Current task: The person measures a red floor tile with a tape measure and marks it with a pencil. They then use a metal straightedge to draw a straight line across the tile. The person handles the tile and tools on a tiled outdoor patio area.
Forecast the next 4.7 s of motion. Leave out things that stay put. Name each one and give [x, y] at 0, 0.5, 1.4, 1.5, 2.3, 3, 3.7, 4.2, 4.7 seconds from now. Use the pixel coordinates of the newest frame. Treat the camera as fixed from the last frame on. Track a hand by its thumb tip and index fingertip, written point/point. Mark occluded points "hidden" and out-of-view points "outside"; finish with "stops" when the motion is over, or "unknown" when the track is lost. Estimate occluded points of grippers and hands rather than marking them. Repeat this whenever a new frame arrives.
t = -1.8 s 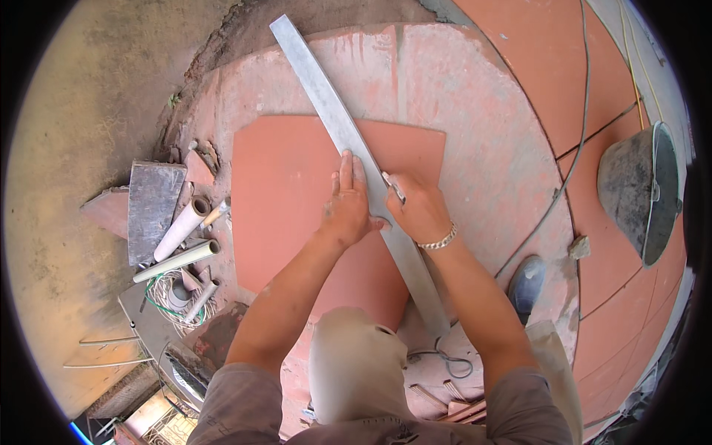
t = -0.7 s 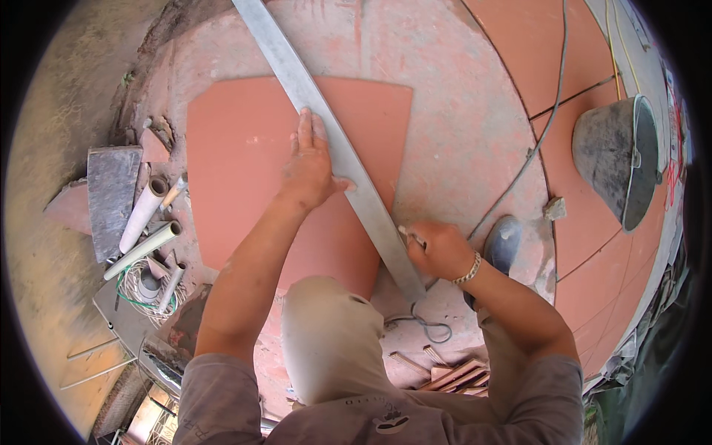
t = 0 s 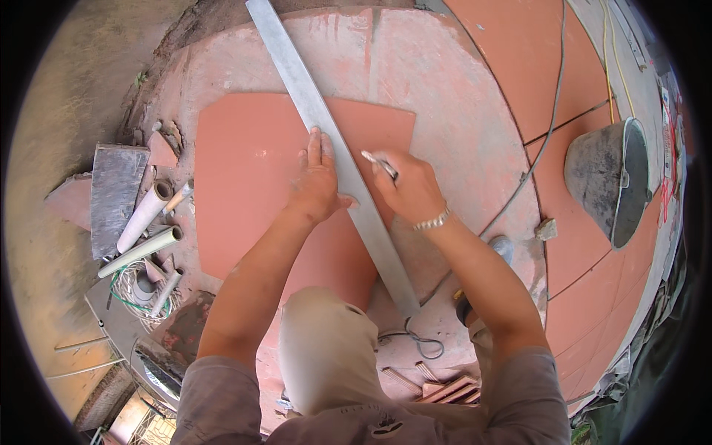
long metal straightedge: [339, 154] [342, 159] [343, 151] [347, 146] [166, 236] [293, 200] [278, 206] [278, 207] [299, 202]
white marking pen: [379, 165] [391, 216] [519, 227] [499, 214] [396, 169] [415, 111] [403, 117] [401, 121] [396, 133]
left hand: [349, 208]/[322, 137] [351, 206]/[324, 136] [373, 186]/[336, 135] [376, 172]/[336, 134] [167, 237]/[153, 221] [284, 195]/[296, 208] [220, 257]/[225, 263] [220, 258]/[218, 271] [219, 262]/[215, 274]
right hand: [379, 168]/[376, 157] [392, 217]/[393, 214] [517, 246]/[515, 218] [498, 231]/[493, 210] [387, 199]/[377, 174] [426, 118]/[395, 93] [415, 124]/[383, 100] [414, 130]/[382, 104] [410, 142]/[383, 116]

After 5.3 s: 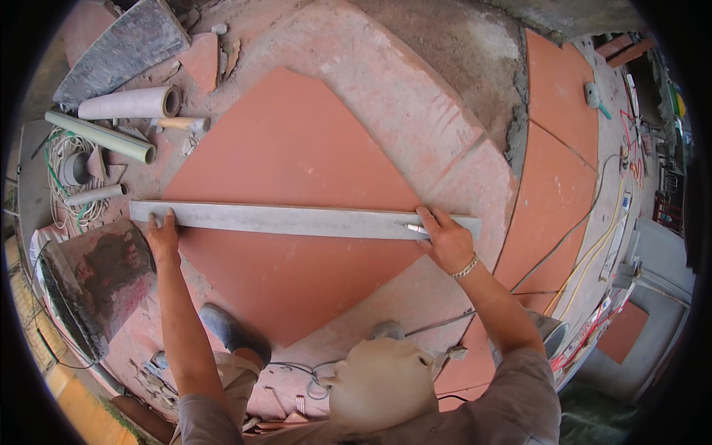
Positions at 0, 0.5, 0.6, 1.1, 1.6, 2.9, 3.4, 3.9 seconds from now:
long metal straightedge: [305, 220] [297, 221] [289, 218] [279, 218] [303, 222] [247, 215] [228, 219] [236, 217]
white marking pen: [417, 229] [421, 229] [423, 229] [425, 229] [417, 229] [192, 188] [172, 191] [178, 194]
left hand: [170, 210]/[154, 216] [174, 210]/[155, 215] [175, 211]/[156, 215] [176, 211]/[155, 216] [176, 212]/[157, 211] [233, 227]/[179, 207] stops
right hand: [423, 240]/[422, 209] [424, 241]/[423, 208] [425, 240]/[424, 207] [427, 241]/[426, 208] [422, 240]/[422, 210] [187, 211]/[186, 183] [167, 194]/[170, 189] [174, 195]/[179, 193]

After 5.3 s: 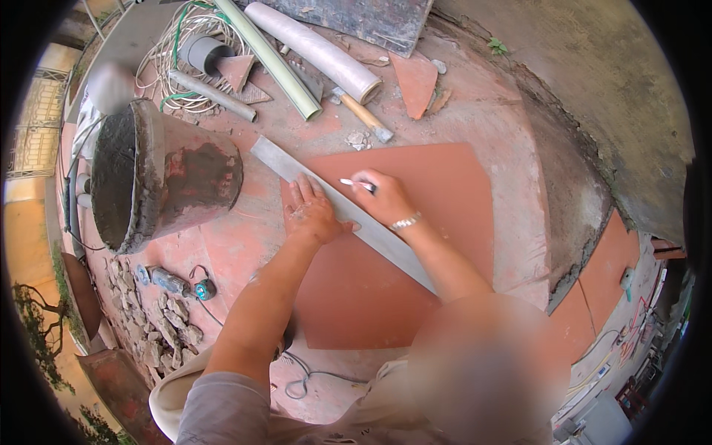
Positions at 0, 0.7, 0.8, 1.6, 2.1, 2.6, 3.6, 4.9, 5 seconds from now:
long metal straightedge: [369, 230] [364, 228] [371, 232] [408, 257] [405, 256] [425, 251] [458, 241] [563, 331] [563, 331]
white marking pen: [357, 184] [348, 189] [379, 210] [494, 303] [491, 299] [510, 310] [522, 340] [515, 343] [515, 343]
right hand: [355, 185]/[356, 180] [351, 188]/[354, 189] [380, 212]/[379, 211] [488, 305]/[488, 303] [482, 298]/[483, 293] [501, 310]/[502, 305] [488, 354]/[508, 342] [490, 328]/[511, 318] [483, 308]/[500, 297]

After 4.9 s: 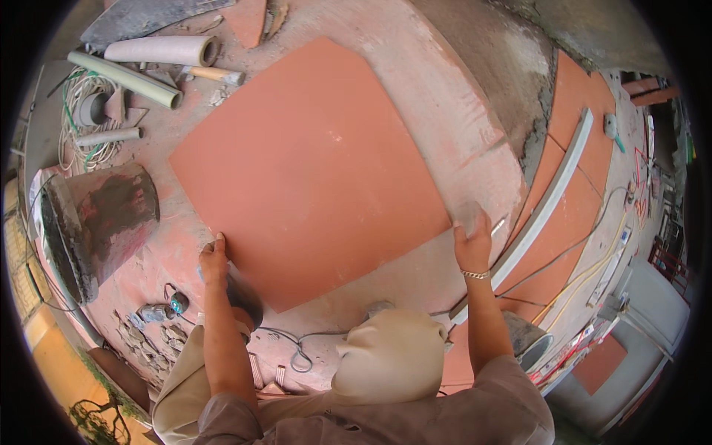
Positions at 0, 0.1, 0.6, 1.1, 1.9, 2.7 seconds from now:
large red floor tile: [309, 178] [305, 178] [318, 164] [173, 184] outside [227, 404]
left hand: [219, 233]/[223, 244] [220, 234]/[224, 245] [214, 227]/[235, 233] [77, 324]/[100, 311] outside [253, 439]/[265, 436]
right hand: [460, 224]/[481, 204] [438, 203]/[455, 183] [426, 140]/[441, 138] [314, 93]/[309, 93] [95, 369]/[97, 340] [205, 381]/[211, 377]

